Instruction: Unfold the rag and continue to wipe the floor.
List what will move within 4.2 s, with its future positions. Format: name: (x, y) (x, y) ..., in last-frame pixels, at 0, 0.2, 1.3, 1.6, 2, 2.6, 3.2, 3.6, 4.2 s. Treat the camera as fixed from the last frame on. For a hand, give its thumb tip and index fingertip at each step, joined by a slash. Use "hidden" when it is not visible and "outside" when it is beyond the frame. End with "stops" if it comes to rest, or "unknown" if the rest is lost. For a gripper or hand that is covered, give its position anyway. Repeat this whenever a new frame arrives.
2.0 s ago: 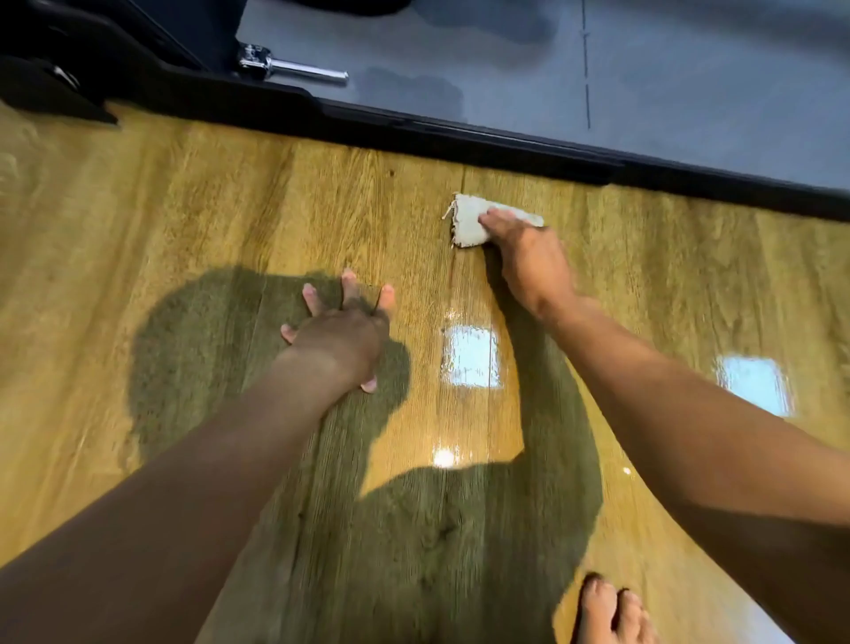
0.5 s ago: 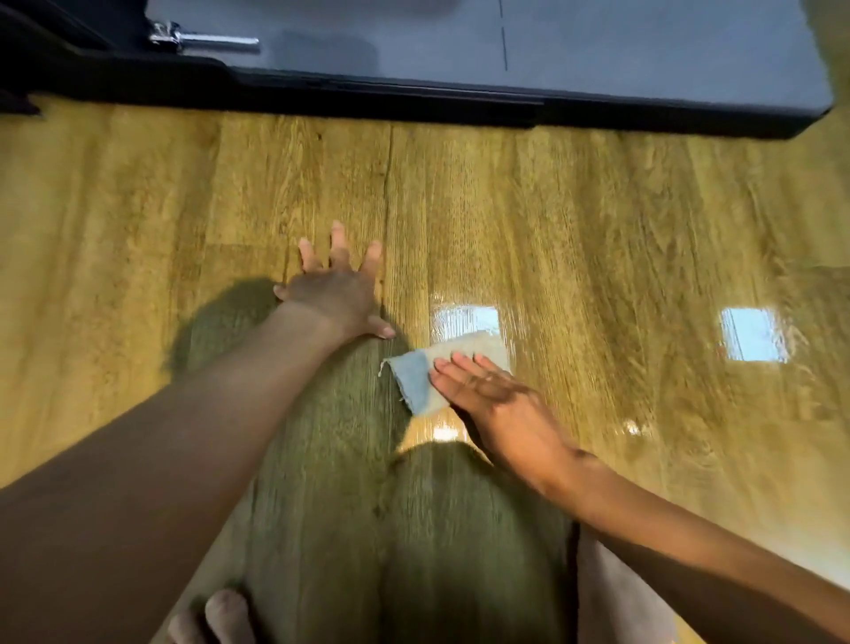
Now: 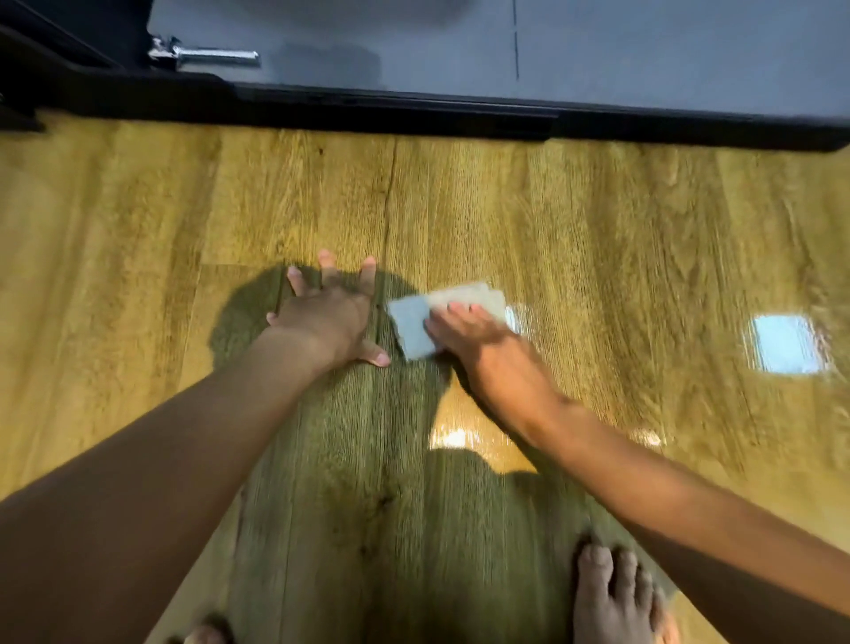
light gray rag: (445, 319) (441, 335) (477, 157) (462, 282) (472, 352) (485, 449) (521, 364) (529, 338) (532, 213)
left hand: (386, 362)/(369, 255) (386, 363)/(370, 256) (387, 361)/(371, 256) (386, 363)/(371, 256) (385, 365)/(372, 257) (386, 362)/(371, 255) (440, 342)/(450, 239) (438, 344)/(443, 235) (438, 345)/(441, 232)
right hand: (481, 360)/(438, 326) (481, 334)/(435, 308) (498, 165)/(479, 149) (493, 294)/(458, 267) (508, 393)/(462, 364) (539, 454)/(487, 420) (569, 406)/(518, 360) (569, 352)/(523, 316) (535, 241)/(517, 212)

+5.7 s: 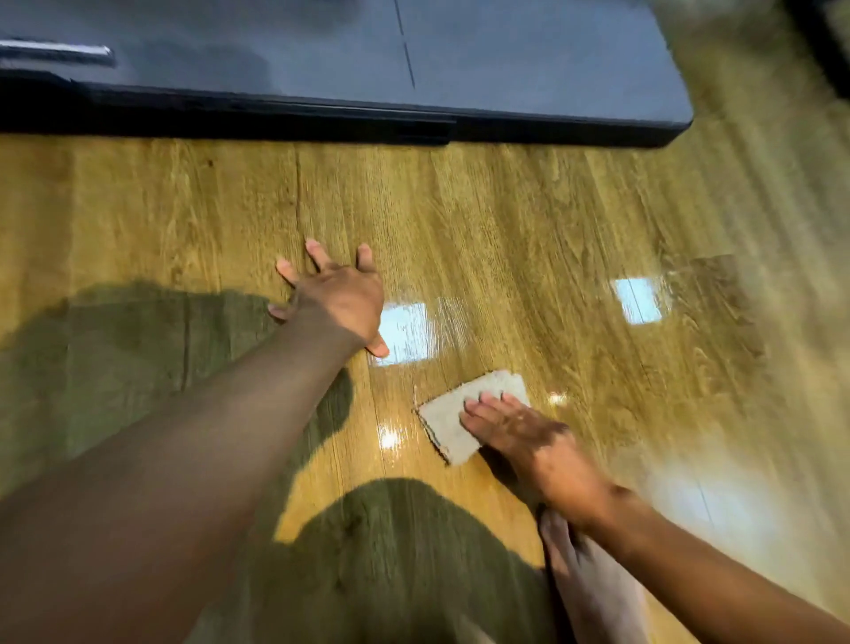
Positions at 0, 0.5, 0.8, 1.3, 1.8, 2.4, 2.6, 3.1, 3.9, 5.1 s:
light gray rag: (473, 414) (484, 433) (513, 421) (513, 380) (491, 242) (504, 183) (516, 186) (536, 271) (572, 349) (568, 281)
left hand: (386, 349)/(360, 234) (386, 352)/(360, 241) (411, 348)/(377, 270) (431, 350)/(400, 236) (425, 354)/(396, 237) (428, 353)/(401, 237) (425, 353)/(403, 235) (425, 357)/(402, 236) (495, 333)/(479, 230) (493, 333)/(485, 230)
right hand: (499, 439)/(461, 414) (518, 429)/(482, 404) (536, 450)/(504, 427) (541, 401)/(509, 377) (507, 259)/(475, 251) (517, 186)/(497, 177) (522, 191)/(510, 197) (550, 306)/(523, 299) (599, 371)/(577, 358) (577, 280)/(557, 264)

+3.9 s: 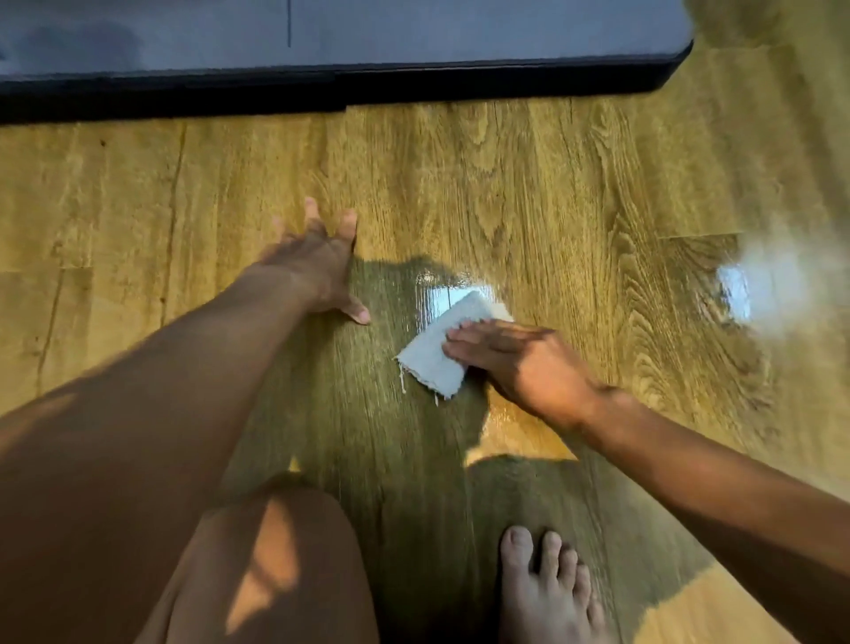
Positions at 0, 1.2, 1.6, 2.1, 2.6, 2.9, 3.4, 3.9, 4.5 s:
light gray rag: (452, 344) (461, 264) (446, 192) (460, 148) (486, 207) (478, 294) (481, 394) (511, 449) (531, 341)
left hand: (365, 320)/(357, 204) (362, 320)/(369, 204) (360, 321)/(368, 203) (365, 318)/(367, 201) (367, 321)/(370, 201) (368, 319)/(365, 197) (371, 317)/(365, 198) (372, 319)/(366, 198) (415, 307)/(416, 195)
right hand: (486, 372)/(452, 354) (466, 262)/(454, 243) (440, 194)/(438, 176) (463, 156)/(454, 151) (480, 210)/(473, 195) (485, 320)/(470, 298) (499, 435)/(463, 393) (520, 480)/(498, 446) (550, 375)/(523, 331)

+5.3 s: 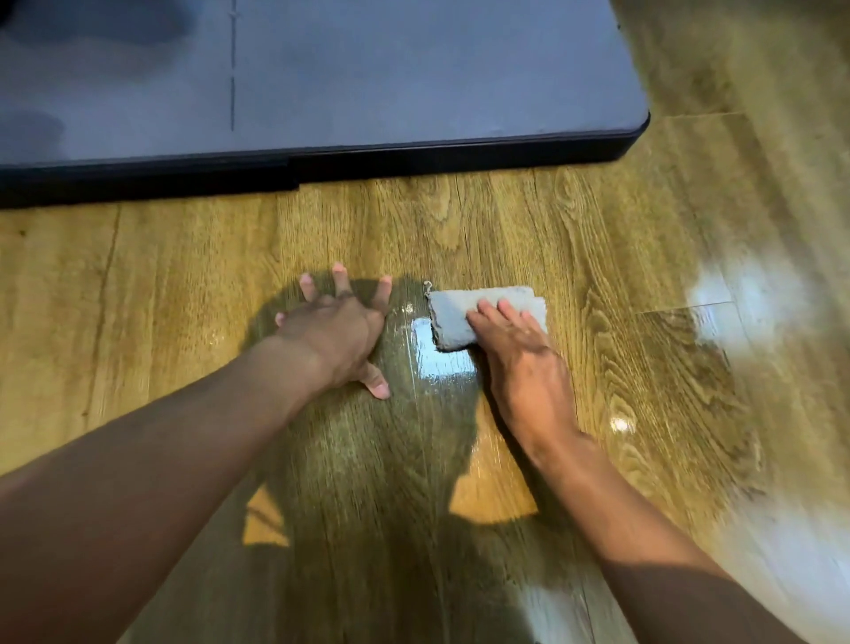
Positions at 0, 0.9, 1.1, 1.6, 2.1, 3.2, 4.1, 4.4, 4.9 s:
light gray rag: (486, 316) (480, 222) (496, 185) (524, 273) (545, 392) (604, 461) (559, 246) (550, 203) (569, 181)
left hand: (385, 394)/(386, 273) (386, 392)/(386, 272) (387, 390)/(383, 269) (386, 390)/(389, 274) (390, 389)/(384, 275) (432, 415)/(457, 290) (439, 411)/(458, 288) stops
right hand: (497, 355)/(478, 314) (507, 234)/(473, 210) (508, 192)/(493, 179) (550, 295)/(520, 261) (577, 429)/(540, 386) (617, 504)/(600, 457) (562, 273)/(553, 249) (561, 210)/(541, 195) (587, 188)/(572, 178)

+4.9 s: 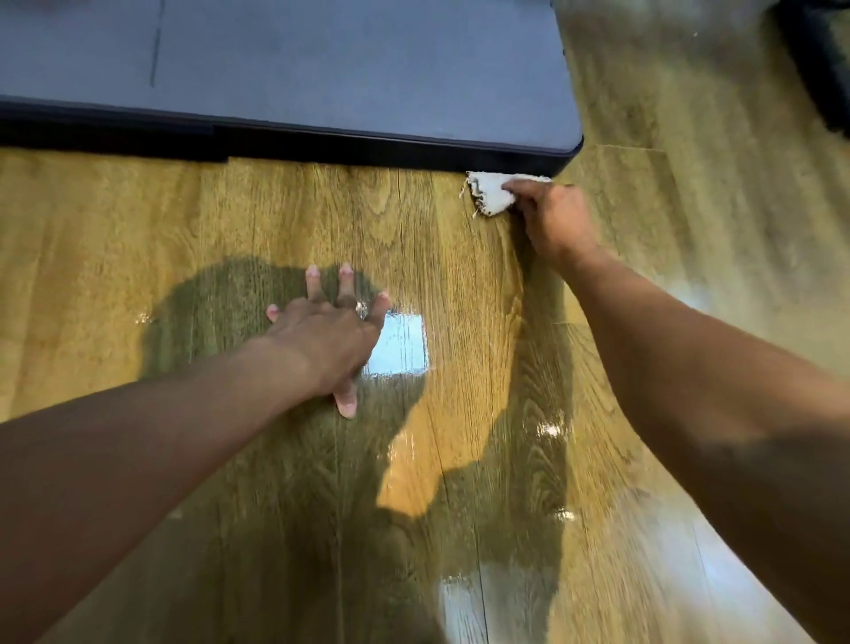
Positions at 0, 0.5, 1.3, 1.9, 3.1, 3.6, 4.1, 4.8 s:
light gray rag: (505, 191) (539, 256) (571, 394) (585, 337) (562, 286) (556, 207) (561, 221) (571, 308)
right hand: (520, 200)/(509, 188) (550, 269)/(535, 253) (588, 424)/(570, 393) (596, 356)/(582, 328) (631, 267)/(631, 242) (534, 215)/(561, 200) (546, 239)/(557, 220) (572, 361)/(574, 325)

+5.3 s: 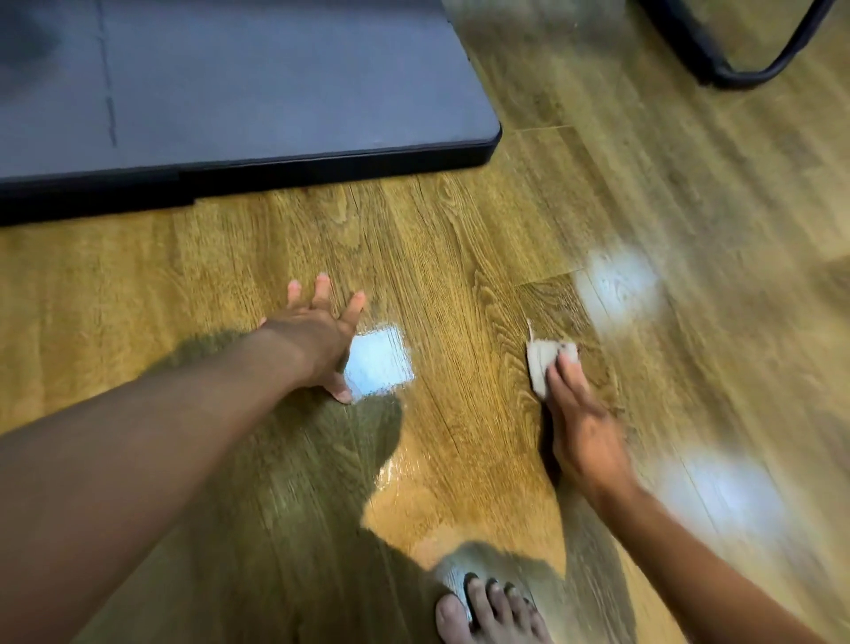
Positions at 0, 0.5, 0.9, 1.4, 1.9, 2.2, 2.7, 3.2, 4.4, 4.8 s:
light gray rag: (552, 367) (523, 355) (500, 320) (454, 304) (419, 250) (407, 194) (393, 251) (431, 362) (390, 370) (354, 305)
left hand: (349, 396)/(361, 285) (329, 400)/(355, 287) (325, 396)/(357, 283) (321, 395)/(357, 283) (323, 389)/(357, 280) (323, 387)/(356, 280) (322, 388)/(357, 281) (321, 395)/(351, 280) (255, 429)/(251, 289) (247, 427)/(230, 298)
right hand: (556, 410)/(550, 368) (524, 393)/(520, 355) (505, 368)/(499, 331) (468, 339)/(455, 306) (430, 267)/(422, 248) (405, 216)/(398, 201) (419, 282)/(397, 263) (467, 401)/(431, 363) (425, 410)/(392, 377) (389, 329)/(358, 302)

